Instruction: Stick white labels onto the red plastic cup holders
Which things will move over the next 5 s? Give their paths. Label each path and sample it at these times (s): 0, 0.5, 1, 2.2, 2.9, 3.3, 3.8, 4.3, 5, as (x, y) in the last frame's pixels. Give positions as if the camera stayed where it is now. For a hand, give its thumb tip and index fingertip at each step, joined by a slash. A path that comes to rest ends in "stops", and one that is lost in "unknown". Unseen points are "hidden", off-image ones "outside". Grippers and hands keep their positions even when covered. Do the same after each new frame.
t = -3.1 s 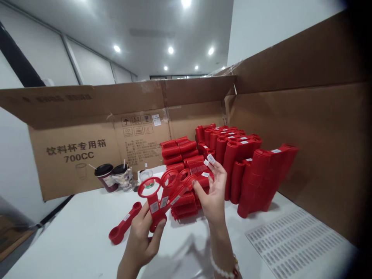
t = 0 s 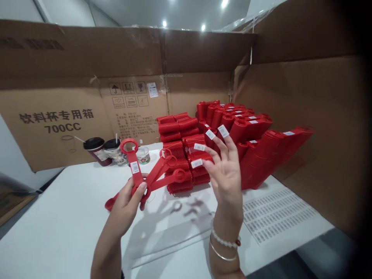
bunch of red plastic cup holders: (148, 177) (154, 177) (156, 177) (156, 177) (166, 181) (148, 171) (148, 171) (146, 170) (134, 166)
white barcode label: (196, 164) (164, 175) (166, 175) (164, 173) (169, 177) (146, 163) (145, 163) (144, 163) (128, 160)
white barcode label: (199, 146) (169, 158) (169, 159) (184, 149) (179, 142) (163, 174) (163, 173) (163, 173) (151, 166)
white barcode label: (210, 134) (178, 141) (176, 143) (194, 137) (191, 136) (175, 155) (176, 155) (176, 155) (181, 144)
white barcode label: (223, 131) (181, 144) (178, 145) (195, 138) (193, 135) (180, 145) (179, 146) (176, 148) (190, 139)
left hand: (147, 182)/(150, 177) (155, 182)/(160, 183) (155, 182)/(160, 181) (151, 182)/(158, 177) (164, 191)/(171, 189) (148, 174)/(154, 169) (148, 174)/(154, 169) (146, 174)/(152, 168) (133, 171)/(139, 165)
right hand: (206, 158)/(221, 133) (169, 169)/(179, 144) (169, 170)/(177, 147) (184, 160)/(195, 138) (186, 157)/(196, 139) (168, 170)/(182, 148) (169, 169)/(180, 150) (171, 169)/(177, 152) (174, 160)/(190, 142)

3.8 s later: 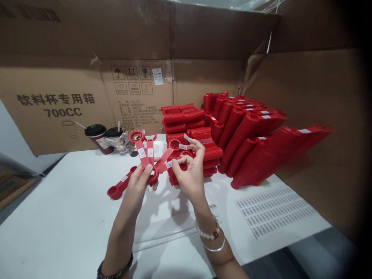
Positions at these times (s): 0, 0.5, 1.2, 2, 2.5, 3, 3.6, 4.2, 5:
bunch of red plastic cup holders: (152, 161) (151, 160) (139, 155) (165, 166) (150, 157) (154, 160) (155, 160) (151, 159) (151, 159)
white barcode label: (150, 153) (149, 153) (132, 149) hidden hidden hidden hidden hidden hidden
white barcode label: (169, 164) (169, 164) (156, 157) (167, 163) (147, 151) (154, 153) (155, 154) (151, 153) (149, 154)
white barcode label: (183, 146) (183, 146) (190, 135) (186, 133) (173, 156) (168, 160) (168, 162) (165, 162) (160, 158)
white barcode label: (187, 137) (184, 139) (200, 130) (197, 128) (188, 135) (183, 140) (183, 141) (177, 140) (176, 138)
left hand: (153, 164)/(158, 159) (151, 165)/(157, 159) (138, 160)/(144, 155) (165, 180)/(166, 181) (149, 163)/(154, 160) (158, 165)/(161, 162) (159, 164)/(162, 162) (154, 165)/(159, 161) (149, 169)/(150, 177)
right hand: (175, 160)/(188, 141) (177, 161)/(184, 143) (181, 151)/(200, 133) (179, 157)/(198, 131) (178, 155)/(190, 139) (171, 157)/(184, 143) (171, 159)/(183, 144) (169, 160)/(177, 141) (179, 151)/(191, 132)

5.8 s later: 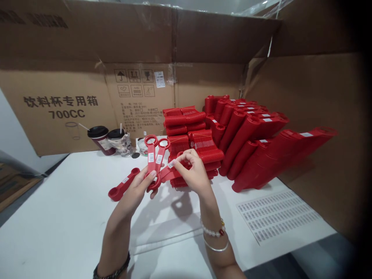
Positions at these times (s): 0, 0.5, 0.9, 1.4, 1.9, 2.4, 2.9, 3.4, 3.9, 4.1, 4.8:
bunch of red plastic cup holders: (158, 164) (158, 164) (158, 164) (151, 162) (153, 161) (153, 161) (162, 166) (165, 165) (165, 169) (172, 181) (174, 185)
white barcode label: (159, 159) (159, 158) (159, 158) (153, 157) (150, 156) (149, 155) (161, 164) (164, 162) hidden hidden hidden
white barcode label: (171, 164) (170, 167) (169, 167) (166, 163) (164, 163) (163, 161) (168, 166) (170, 166) (166, 167) (172, 179) (173, 180)
left hand: (157, 171)/(159, 175) (158, 172)/(159, 177) (158, 172)/(158, 179) (154, 171)/(158, 166) (150, 170)/(154, 170) (151, 169)/(153, 172) (158, 183)/(161, 173) (160, 175)/(165, 166) (157, 181)/(164, 174) (157, 190)/(168, 191) (155, 192)/(173, 193)
right hand: (174, 161)/(175, 165) (173, 163)/(176, 168) (172, 164)/(175, 168) (164, 163)/(167, 163) (175, 153)/(178, 144) (180, 154)/(180, 140) (180, 157)/(179, 146) (186, 151)/(185, 159) (185, 154)/(182, 157) (192, 169)/(189, 143) (197, 159)/(187, 138)

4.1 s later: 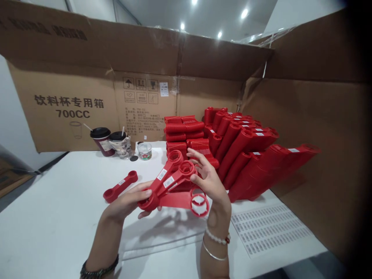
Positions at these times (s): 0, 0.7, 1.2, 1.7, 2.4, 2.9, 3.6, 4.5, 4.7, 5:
bunch of red plastic cup holders: (169, 184) (170, 187) (179, 192) (161, 203) (186, 217) (189, 215) (150, 169) stops
white barcode label: hidden hidden hidden hidden hidden (214, 213) (164, 172) (163, 175) stops
left hand: (154, 192)/(164, 194) (152, 193)/(169, 195) (165, 200)/(184, 197) (162, 215)/(163, 206) (187, 225)/(186, 223) (189, 226)/(188, 224) (150, 178)/(154, 170) stops
right hand: (188, 174)/(187, 150) (193, 165)/(185, 145) (203, 155)/(189, 161) (204, 181)/(200, 175) (211, 216)/(209, 216) (219, 210)/(219, 201) (167, 170)/(178, 158) (167, 170)/(176, 159) stops

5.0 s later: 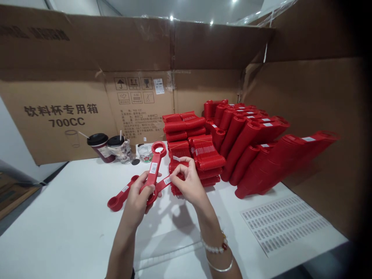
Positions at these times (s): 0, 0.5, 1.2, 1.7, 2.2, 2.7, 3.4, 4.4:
bunch of red plastic cup holders: (155, 173) (151, 173) (146, 174) (167, 180) (173, 186) (161, 175) (160, 176) (178, 195)
white barcode label: (167, 181) (164, 180) (160, 175) (175, 180) hidden hidden hidden hidden
white barcode label: (176, 158) (174, 157) (191, 149) (212, 149) (209, 150) (175, 179) (172, 181) hidden
left hand: (155, 183)/(159, 173) (153, 185)/(157, 174) (146, 187)/(148, 173) (161, 194)/(162, 175) (170, 199)/(172, 176) (161, 188)/(165, 172) (160, 189)/(163, 171) (167, 211)/(182, 191)
right hand: (171, 176)/(180, 162) (168, 176)/(176, 163) (186, 162)/(194, 155) (205, 163)/(214, 157) (206, 167)/(214, 158) (179, 175)/(181, 179) (176, 178)/(177, 181) (208, 157)/(195, 151)

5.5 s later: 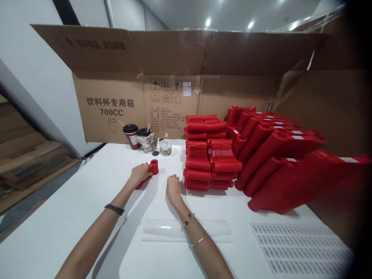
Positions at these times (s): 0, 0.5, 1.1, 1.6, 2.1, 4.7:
bunch of red plastic cup holders: hidden (147, 168) (146, 171) (146, 171) (144, 172) (140, 186)
short stack of red plastic cup holders: (146, 178) (146, 178) (146, 178) (146, 178) (144, 178) (139, 192)
thin rubber band: hidden (168, 186) (156, 183) (146, 178) (149, 163) hidden
right hand: (166, 182)/(168, 180) (162, 178)/(164, 179) (158, 181)/(160, 183) (151, 175)/(154, 181) (154, 171)/(152, 159) unknown

